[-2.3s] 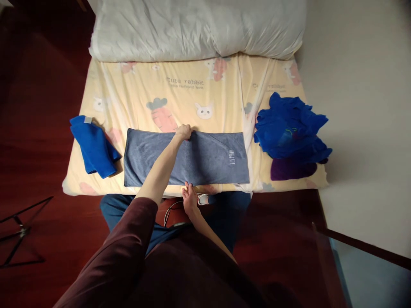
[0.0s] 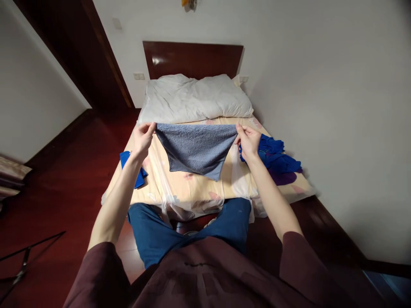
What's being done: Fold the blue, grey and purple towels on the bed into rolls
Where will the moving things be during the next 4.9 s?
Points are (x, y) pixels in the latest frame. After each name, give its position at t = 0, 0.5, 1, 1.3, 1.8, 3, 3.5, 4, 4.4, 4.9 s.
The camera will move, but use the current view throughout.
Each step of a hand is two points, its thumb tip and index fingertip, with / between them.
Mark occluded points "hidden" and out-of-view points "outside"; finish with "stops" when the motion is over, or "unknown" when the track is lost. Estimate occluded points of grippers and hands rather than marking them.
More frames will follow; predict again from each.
grey towel: (196, 149) (196, 159) (196, 185) (191, 162) (192, 157) (191, 178) stops
left hand: (156, 122)/(156, 129) (159, 143)/(154, 141) (162, 164)/(160, 165) (165, 136)/(163, 137) (170, 175)/(167, 172) (165, 194)/(166, 193) (184, 199)/(184, 201) (208, 199)/(209, 198) (207, 199)/(207, 198) (210, 197)/(210, 198)
right hand: (238, 123)/(235, 130) (237, 144)/(241, 145) (228, 161)/(230, 162) (219, 137)/(224, 139) (216, 173)/(219, 174) (213, 198)/(214, 196) (212, 180)/(212, 181) (207, 162)/(206, 161) (207, 163)/(206, 163) (210, 160)/(209, 161)

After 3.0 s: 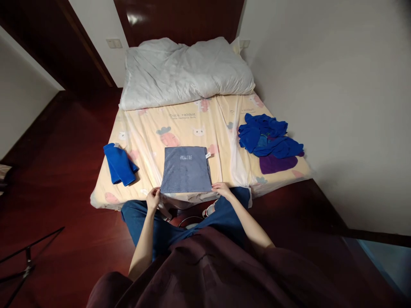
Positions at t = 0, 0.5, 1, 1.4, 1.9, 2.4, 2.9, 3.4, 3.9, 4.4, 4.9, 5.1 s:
left hand: (159, 190)/(160, 189) (179, 195)/(180, 196) (206, 191)/(206, 190) (204, 191)/(205, 190) (207, 189)/(207, 190) (200, 182)/(200, 179) (177, 174)/(173, 167) (180, 170)/(177, 162) (179, 153)/(175, 147) (179, 147)/(178, 146) (170, 146)/(170, 146) (166, 144)/(165, 142)
right hand: (210, 190)/(211, 188) (208, 171)/(209, 172) (203, 151)/(202, 149) (203, 152)/(201, 151) (206, 149)/(205, 149) (195, 155)/(194, 149) (198, 158)/(201, 152) (192, 165)/(195, 158) (195, 159)/(198, 152) (201, 149)/(202, 150) (202, 145)/(202, 146) (199, 140)/(197, 141)

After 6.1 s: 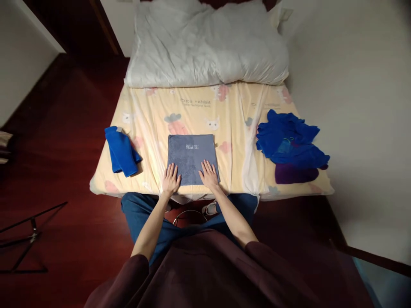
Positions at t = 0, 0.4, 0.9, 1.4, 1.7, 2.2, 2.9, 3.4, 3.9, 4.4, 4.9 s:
left hand: (181, 176)/(178, 166) (172, 187)/(167, 176) (192, 192)/(194, 180) (176, 195)/(173, 183) (170, 189)/(171, 180) (171, 184)/(177, 176) (167, 184)/(171, 179) (168, 179)/(169, 181) (168, 179)/(168, 179) (167, 179)/(167, 179) (170, 183)/(165, 175)
right hand: (199, 172)/(201, 163) (212, 179)/(215, 170) (197, 192)/(195, 180) (209, 193)/(212, 183) (217, 188)/(217, 179) (216, 182)/(211, 174) (221, 187)/(214, 180) (220, 180)/(219, 182) (220, 177)/(219, 180) (219, 176)/(219, 180) (219, 178)/(221, 174)

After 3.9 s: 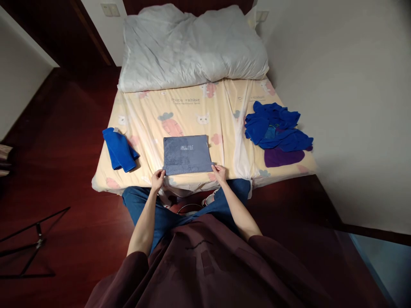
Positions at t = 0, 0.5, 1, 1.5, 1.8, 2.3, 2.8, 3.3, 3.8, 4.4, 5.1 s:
left hand: (164, 171)/(165, 172) (164, 171)/(164, 172) (166, 174)/(161, 168) (179, 177)/(181, 166) (176, 177)/(176, 167) (171, 173)/(174, 164) (167, 183)/(172, 173) (165, 177)/(166, 173) (165, 176)/(165, 174) (162, 172)/(162, 176) (163, 172)/(162, 176)
right hand: (212, 165)/(212, 168) (212, 164)/(212, 169) (211, 165)/(213, 162) (200, 175)/(195, 167) (202, 174)/(198, 166) (207, 170)/(202, 162) (212, 179)/(205, 172) (214, 176)/(211, 169) (214, 174)/(211, 170) (213, 168)/(213, 172) (213, 168)/(213, 172)

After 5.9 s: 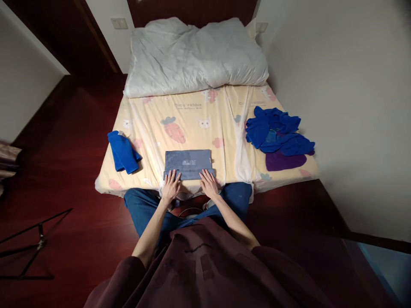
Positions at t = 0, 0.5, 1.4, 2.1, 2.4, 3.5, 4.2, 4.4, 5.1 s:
left hand: (180, 184)/(181, 173) (175, 181)/(175, 171) (167, 187)/(173, 176) (166, 179)/(166, 179) (166, 178)/(164, 178) (180, 183)/(179, 172) (166, 184)/(169, 172) (166, 182)/(170, 172) (166, 171)/(164, 168)
right hand: (201, 181)/(198, 173) (210, 179)/(208, 169) (215, 183)/(209, 174) (214, 175)/(214, 177) (214, 173)/(215, 175) (200, 176)/(198, 168) (211, 179)/(206, 169) (213, 176)/(208, 167) (211, 166)/(213, 163)

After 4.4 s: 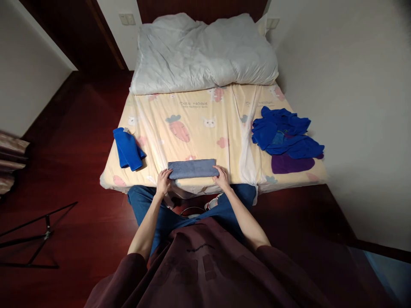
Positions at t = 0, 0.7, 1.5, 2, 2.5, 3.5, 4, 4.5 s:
grey towel: (192, 169) (193, 169) (193, 168) (193, 168) (193, 168) (157, 146) (142, 143) (138, 142)
left hand: (170, 181)/(174, 170) (170, 169)/(168, 166) (185, 170)/(183, 161) (177, 172)/(176, 164) (176, 169)/(179, 165) (163, 164)/(160, 162) (150, 158)/(149, 156) (148, 160)/(138, 153)
right hand: (216, 176)/(212, 167) (215, 165)/(217, 162) (200, 168)/(200, 160) (208, 170)/(210, 162) unknown

